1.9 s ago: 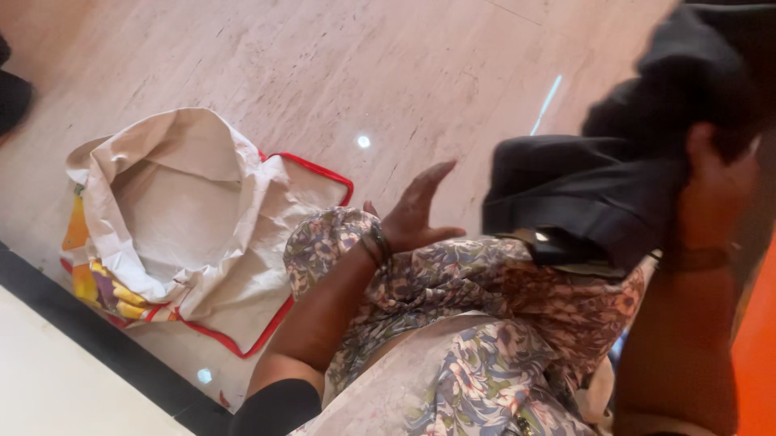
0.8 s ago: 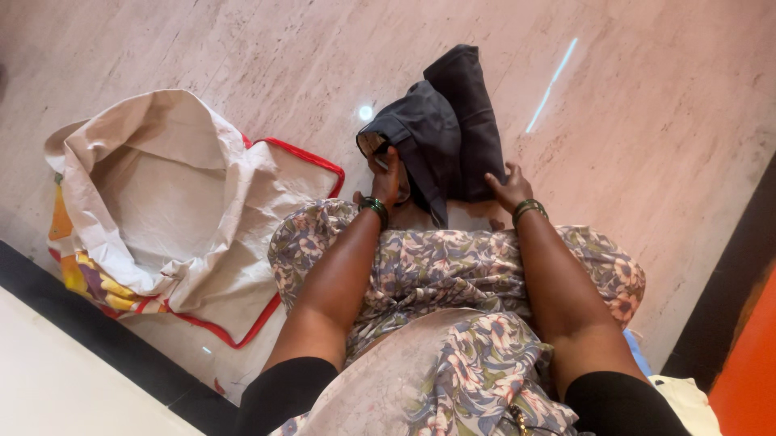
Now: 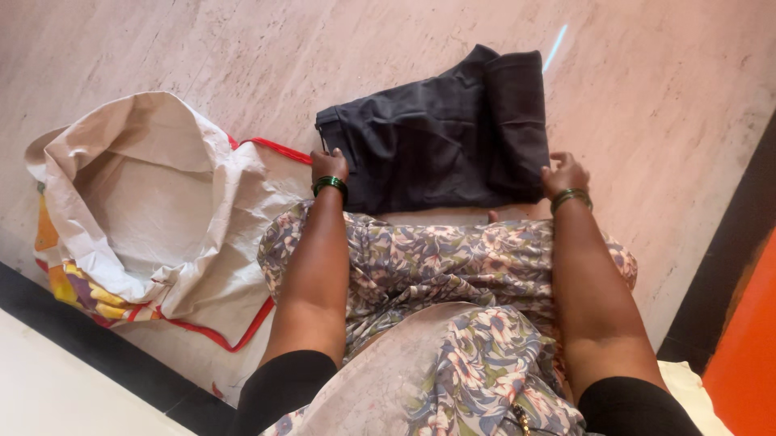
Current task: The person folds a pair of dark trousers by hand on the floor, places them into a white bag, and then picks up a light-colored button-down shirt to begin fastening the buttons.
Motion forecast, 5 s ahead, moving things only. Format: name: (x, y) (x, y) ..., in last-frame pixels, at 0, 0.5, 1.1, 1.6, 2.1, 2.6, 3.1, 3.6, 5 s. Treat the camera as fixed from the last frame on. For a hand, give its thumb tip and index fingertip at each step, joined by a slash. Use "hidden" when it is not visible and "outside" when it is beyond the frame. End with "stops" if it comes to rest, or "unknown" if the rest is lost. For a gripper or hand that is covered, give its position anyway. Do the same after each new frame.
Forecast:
dark trousers: (436, 140) (433, 142) (437, 129) (431, 133) (481, 139) (485, 139) (482, 131) (464, 126) (455, 120)
left hand: (338, 148)/(325, 155) (351, 152)/(330, 148) (340, 154)/(323, 140) (374, 192)/(367, 178) (374, 191)/(368, 175) (344, 165)/(324, 148) (317, 161)/(263, 157) (278, 136)/(238, 131) (347, 152)/(344, 114)
right hand: (544, 170)/(554, 156) (526, 177)/(512, 159) (527, 166)/(539, 141) (551, 158)/(552, 152) (640, 185)/(653, 185) (496, 213)/(488, 195) (491, 208)/(483, 193) (492, 205)/(486, 191) (587, 205)/(612, 174)

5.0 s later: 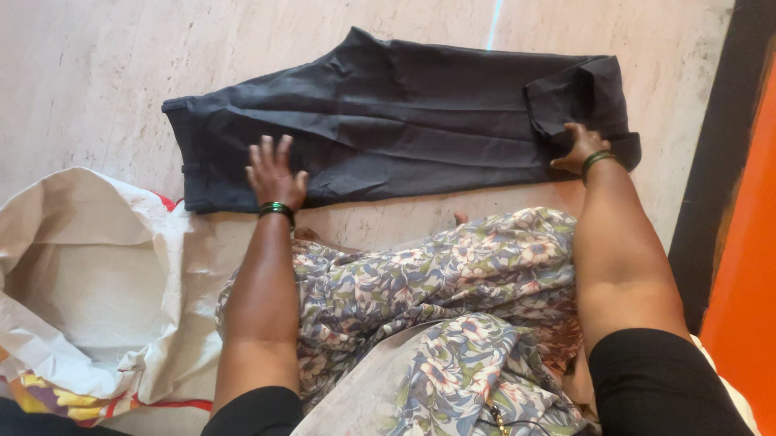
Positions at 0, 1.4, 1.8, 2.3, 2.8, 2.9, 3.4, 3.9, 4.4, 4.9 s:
dark trousers: (398, 119) (420, 111) (416, 111) (415, 112) (402, 113) (402, 113) (402, 113) (402, 113) (420, 128) (378, 151)
left hand: (302, 180)/(287, 145) (364, 221)/(345, 170) (363, 221)/(343, 170) (363, 221)/(342, 169) (346, 208)/(340, 165) (339, 206)/(334, 166) (339, 223)/(333, 190) (360, 203)/(343, 176) (293, 207)/(254, 212) (222, 211)/(192, 203)
right hand: (553, 164)/(569, 126) (643, 125)/(671, 110) (596, 139)/(604, 118) (590, 151)/(619, 130) (557, 222)/(583, 200) (557, 244)/(581, 226) (532, 269)/(543, 262) (569, 187)/(567, 182) (494, 191)/(489, 163) (463, 231)/(444, 204)

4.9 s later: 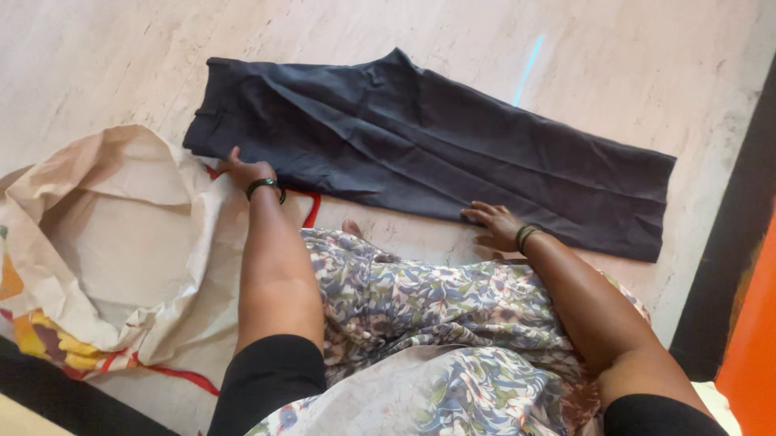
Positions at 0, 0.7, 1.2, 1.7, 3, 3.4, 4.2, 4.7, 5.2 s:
dark trousers: (422, 145) (422, 125) (414, 118) (411, 122) (446, 126) (442, 122) (444, 139) (453, 146) (459, 146)
left hand: (264, 165)/(239, 150) (426, 230)/(429, 200) (417, 221)/(419, 200) (420, 221)/(422, 197) (420, 223)/(425, 194) (420, 221)/(425, 193) (422, 176)/(418, 148) (410, 158)/(406, 131) (409, 153)/(401, 124)
right hand: (480, 236)/(468, 208) (609, 200)/(643, 188) (617, 220)/(662, 215) (632, 205)/(661, 208) (533, 165)/(560, 140) (487, 160)/(505, 128) (489, 164)/(509, 136) (514, 170)/(527, 143) (629, 177)/(669, 176)

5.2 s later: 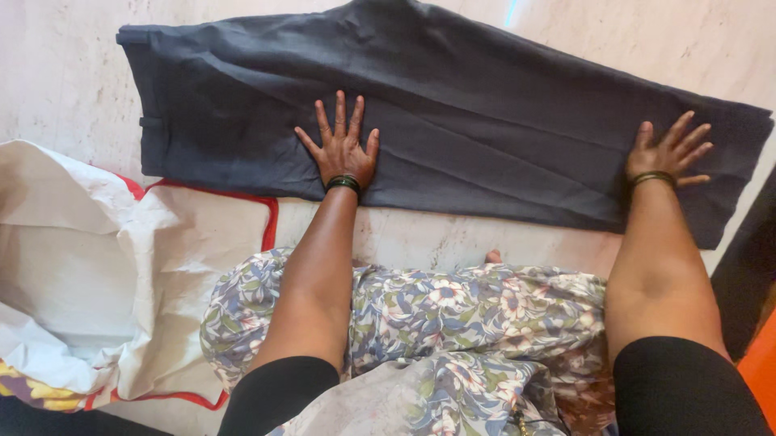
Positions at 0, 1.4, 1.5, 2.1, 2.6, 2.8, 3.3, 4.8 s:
dark trousers: (434, 113) (430, 115) (428, 114) (403, 112) (445, 102) (446, 89) (442, 97) (363, 95)
left hand: (375, 130)/(358, 96) (377, 129)/(362, 95) (376, 129)/(360, 93) (196, 130)/(147, 106) (279, 147)/(231, 121) (357, 174)/(326, 135) (401, 216)/(406, 174) (405, 211)/(407, 170)
right hand: (643, 119)/(692, 111) (490, 133)/(519, 100) (439, 157)/(450, 119) (425, 168)/(424, 131) (516, 142)/(537, 105) (600, 157)/(637, 121) (658, 190)/(704, 202) (473, 143)/(482, 109)

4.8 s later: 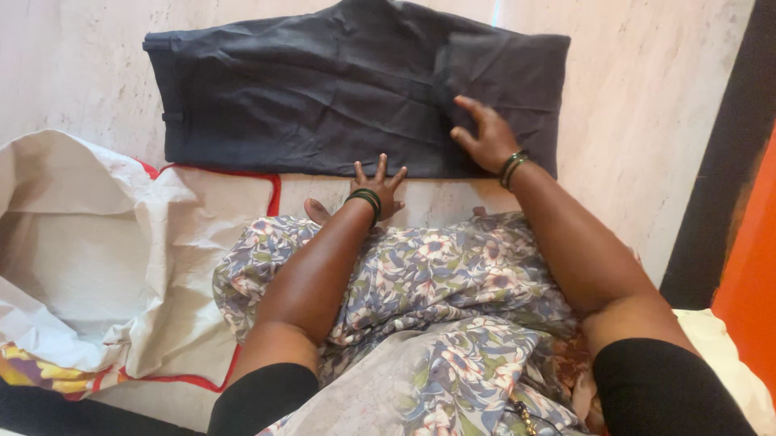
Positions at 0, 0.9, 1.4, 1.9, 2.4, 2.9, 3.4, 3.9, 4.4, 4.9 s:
dark trousers: (361, 97) (348, 101) (351, 102) (352, 101) (345, 97) (347, 98) (330, 92) (329, 97) (339, 93) (441, 105)
left hand: (405, 205)/(405, 168) (405, 195)/(400, 166) (405, 195)/(401, 165) (405, 194)/(402, 166) (407, 194)/(401, 168) (388, 154)/(382, 155) (389, 123)/(383, 95) (364, 140)/(341, 108) (377, 148)/(370, 122) (403, 170)/(406, 143)
right hand: (463, 133)/(469, 102) (426, 179)/(423, 139) (422, 181)/(423, 138) (442, 147)/(444, 134) (419, 138)/(410, 121) (419, 179)/(412, 149) (426, 170)/(420, 143) (475, 128)/(493, 103) (513, 117)/(529, 113) (608, 137)/(627, 134)

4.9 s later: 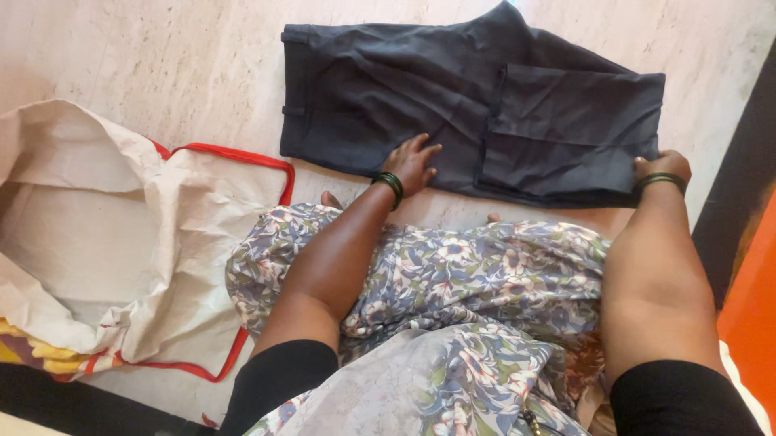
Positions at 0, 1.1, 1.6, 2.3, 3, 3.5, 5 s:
dark trousers: (470, 111) (430, 104) (428, 107) (433, 106) (439, 118) (417, 125) (425, 109)
left hand: (432, 171)/(437, 144) (417, 164)/(417, 134) (418, 166)/(418, 136) (416, 164)/(416, 132) (453, 151)/(452, 131) (430, 132)/(413, 101) (443, 118)/(414, 83)
right hand: (636, 158)/(655, 157) (505, 137)/(509, 125) (489, 141)/(501, 122) (536, 142)/(568, 135) (513, 131)/(524, 113) (421, 192)/(430, 147) (466, 189)/(446, 148)

